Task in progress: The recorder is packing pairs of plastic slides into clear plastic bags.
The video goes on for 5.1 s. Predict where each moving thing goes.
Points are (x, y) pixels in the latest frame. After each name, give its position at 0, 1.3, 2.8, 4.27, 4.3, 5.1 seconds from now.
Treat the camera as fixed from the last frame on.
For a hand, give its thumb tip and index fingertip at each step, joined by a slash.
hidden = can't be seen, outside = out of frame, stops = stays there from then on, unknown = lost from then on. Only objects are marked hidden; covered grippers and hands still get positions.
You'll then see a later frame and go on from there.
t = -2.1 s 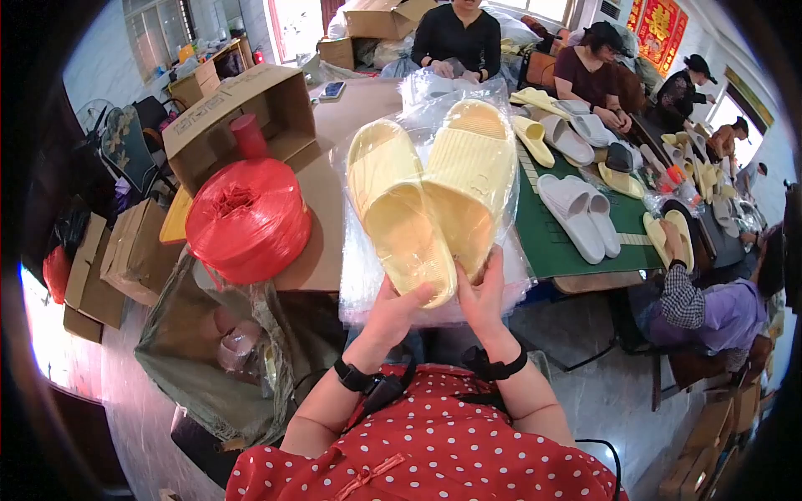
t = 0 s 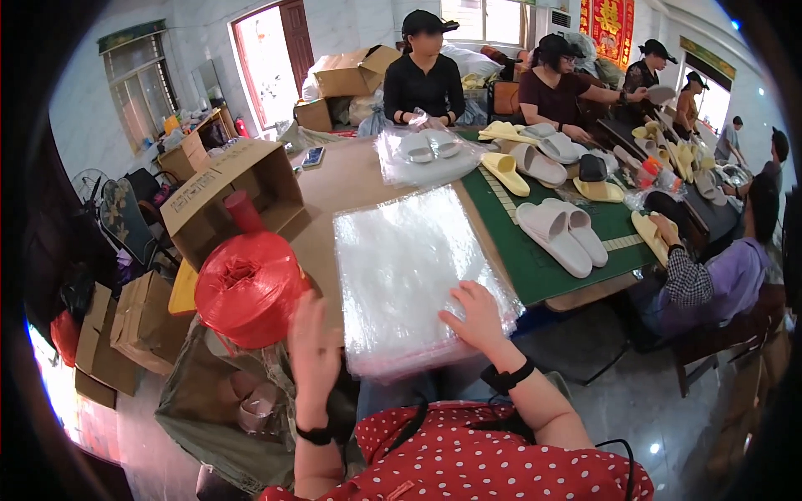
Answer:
pair of light grey slides: (561, 235) (545, 230) (419, 275) (499, 244) (504, 244) (443, 283)
left hand: (335, 332)/(322, 301) (401, 325)/(398, 303) stops
right hand: (443, 315)/(455, 292) (531, 265)/(553, 245) (440, 322)/(445, 289) (504, 234)/(516, 242) (511, 229)/(523, 238) (440, 276)/(457, 283)

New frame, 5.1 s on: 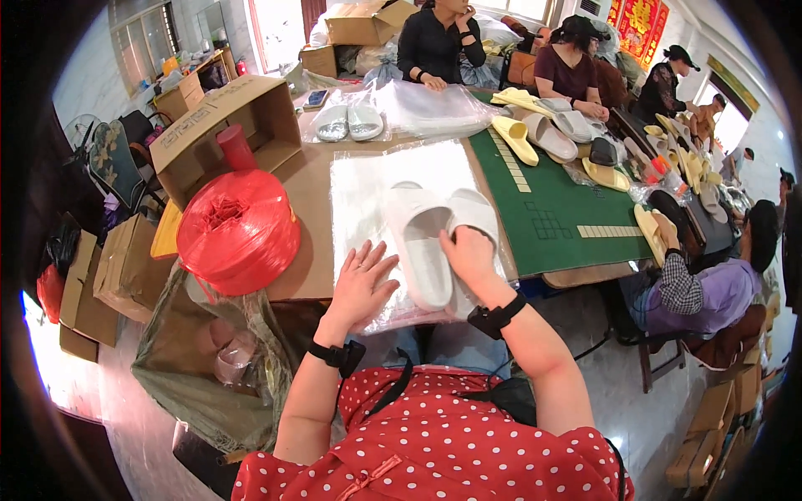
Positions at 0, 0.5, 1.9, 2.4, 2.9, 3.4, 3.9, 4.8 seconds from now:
pair of light grey slides: (441, 240) (443, 248) (436, 246) (436, 246) (436, 246) (433, 243) (438, 240) (496, 265)
left hand: (394, 284)/(393, 258) (393, 283)/(389, 258) (475, 316)/(470, 290) (463, 295)/(471, 300) (462, 303)/(467, 309) (389, 280)/(373, 249) (386, 286)/(376, 256) (417, 306)/(415, 261)
right hand: (439, 234)/(454, 243) (442, 268)/(456, 243) (446, 166)/(439, 166) (413, 203)/(416, 198) (416, 194)/(421, 192) (420, 218)/(450, 211) (418, 231)/(436, 237) (502, 266)/(504, 285)

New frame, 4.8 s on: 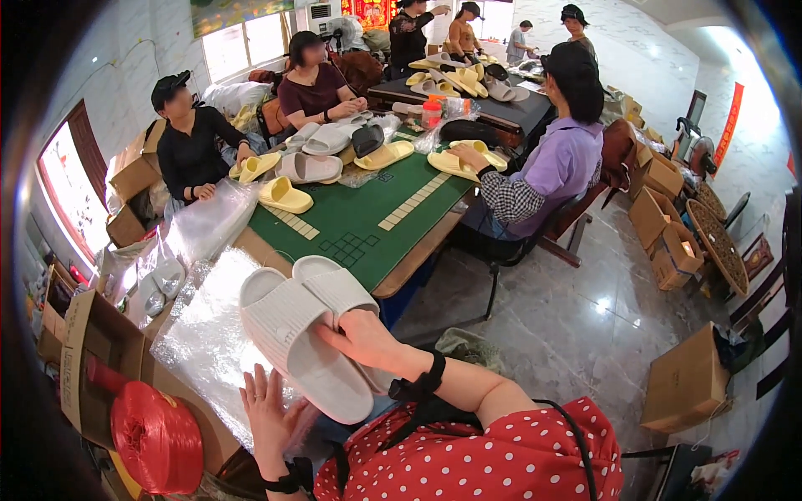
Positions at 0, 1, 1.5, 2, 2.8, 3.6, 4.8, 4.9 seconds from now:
pair of light grey slides: (316, 332) (301, 409) (323, 372) (307, 378) (315, 391) (238, 328) stops
clear plastic bag: (238, 338) (243, 332) (232, 344) (234, 357) (236, 343) (243, 347) stops
left hand: (301, 401)/(270, 370) (259, 391)/(249, 374) (235, 377)/(236, 361) (274, 384)/(270, 350) (267, 389)/(262, 357) (291, 409)/(291, 377) (243, 442)/(224, 416) (244, 443)/(226, 418)
right hand: (320, 329)/(340, 337) (312, 415)/(318, 405) (328, 379)/(342, 372) (304, 378)/(323, 372) (309, 402)/(321, 394) (238, 334)/(250, 338) (223, 337)/(231, 335) (222, 338)/(230, 335)

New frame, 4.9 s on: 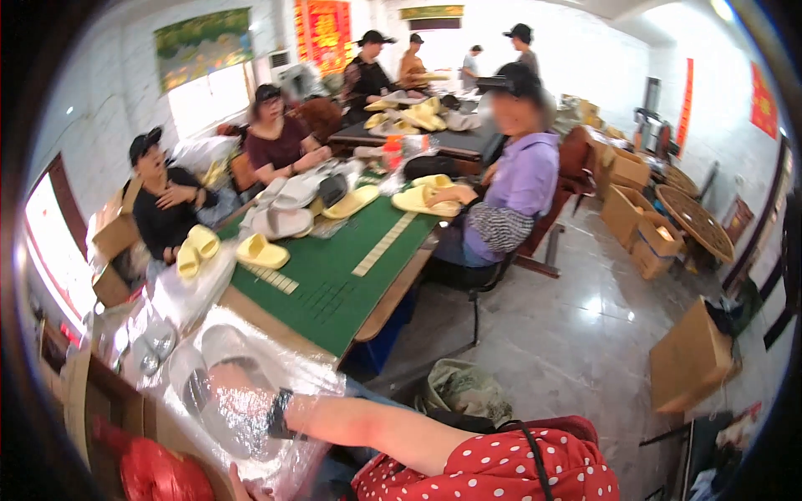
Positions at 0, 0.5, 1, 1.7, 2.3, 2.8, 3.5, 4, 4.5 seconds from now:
pair of light grey slides: (228, 386) (234, 402) (234, 402) (234, 402) (234, 402) (234, 402) (234, 402) (234, 402) (239, 391)
left hand: (253, 490)/(232, 468) (259, 489)/(226, 472) (256, 474)/(261, 478) (256, 469)/(235, 458) (258, 465)/(233, 454) (256, 469)/(235, 455) (256, 467)/(238, 456) (269, 481)/(266, 478) (228, 461)/(227, 457)
right hand: (219, 394)/(226, 391) (281, 445)/(263, 429) (303, 353)/(311, 344) (274, 396)/(282, 380) (267, 387)/(273, 378) (270, 384)/(281, 362) (309, 383)/(307, 380) (318, 391)/(306, 385) (290, 356)/(289, 354)

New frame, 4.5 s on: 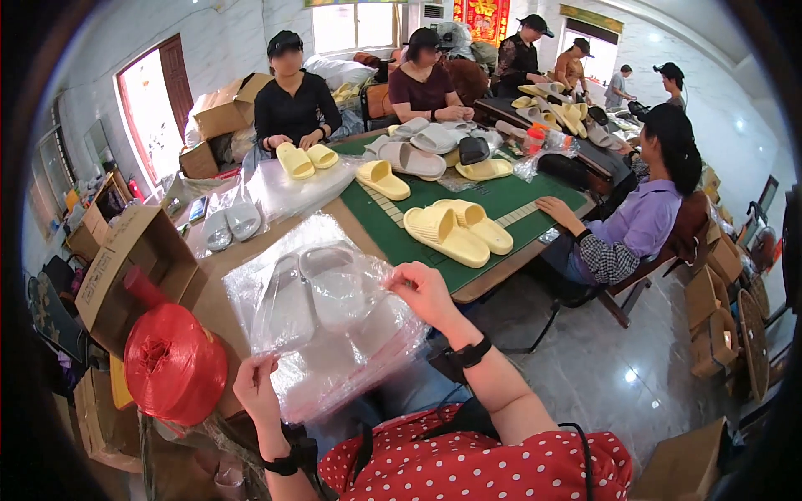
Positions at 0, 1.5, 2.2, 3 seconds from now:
pair of light grey slides: (320, 298) (310, 297) (306, 276) (155, 392)
clear plastic bag: (326, 316) (319, 310) (312, 288) (159, 397)
left hand: (266, 360)/(268, 356) (307, 352)/(292, 328) (302, 359)/(282, 331) (202, 458)/(176, 450)
right hand: (389, 285)/(389, 283) (351, 334)/(358, 302) (348, 313)/(366, 295) (334, 338)/(338, 296)

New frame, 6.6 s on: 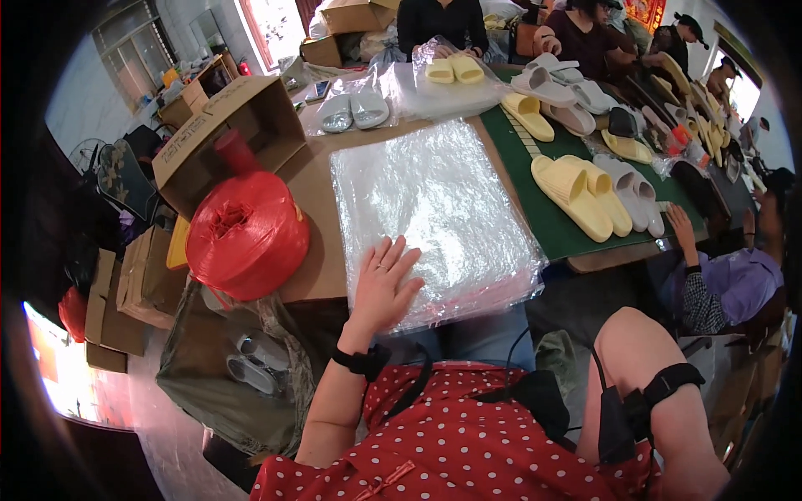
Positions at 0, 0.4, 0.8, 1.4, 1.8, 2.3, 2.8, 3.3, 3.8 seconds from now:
pair of yellow slides: (580, 195) (580, 195) (581, 193) (562, 195) (557, 204) (579, 193) (466, 241) (530, 236) (574, 254)
left hand: (419, 281)/(416, 253) (413, 281)/(410, 253) (416, 282)/(414, 252) (414, 280)/(411, 252) (424, 289)/(413, 249) (431, 303)/(421, 254) (438, 306)/(434, 260) (437, 305)/(432, 259) (419, 258)/(426, 247)

